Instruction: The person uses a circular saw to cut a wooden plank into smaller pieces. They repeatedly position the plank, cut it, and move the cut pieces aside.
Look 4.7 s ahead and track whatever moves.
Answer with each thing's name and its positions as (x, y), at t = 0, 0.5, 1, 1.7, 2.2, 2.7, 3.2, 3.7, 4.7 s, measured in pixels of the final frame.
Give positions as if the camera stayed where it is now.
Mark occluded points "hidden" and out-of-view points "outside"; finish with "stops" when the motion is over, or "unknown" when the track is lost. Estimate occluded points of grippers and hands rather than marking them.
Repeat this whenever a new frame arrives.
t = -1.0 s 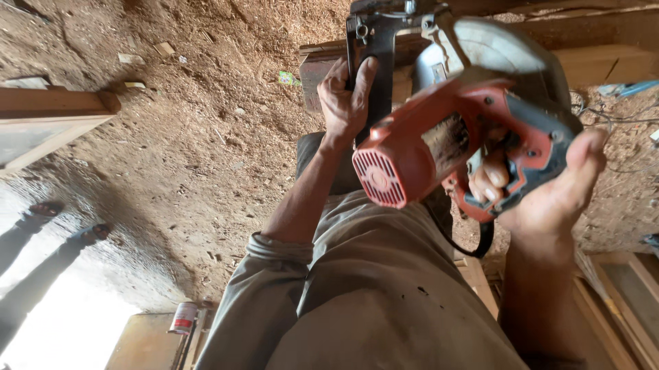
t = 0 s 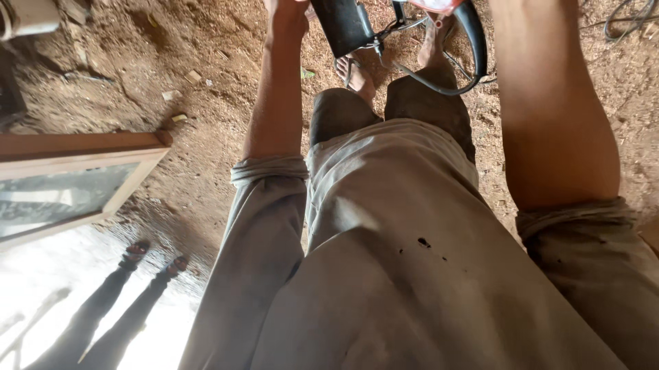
red circular saw: hidden hidden (371, 4) (393, 64) (582, 56) outside outside outside outside

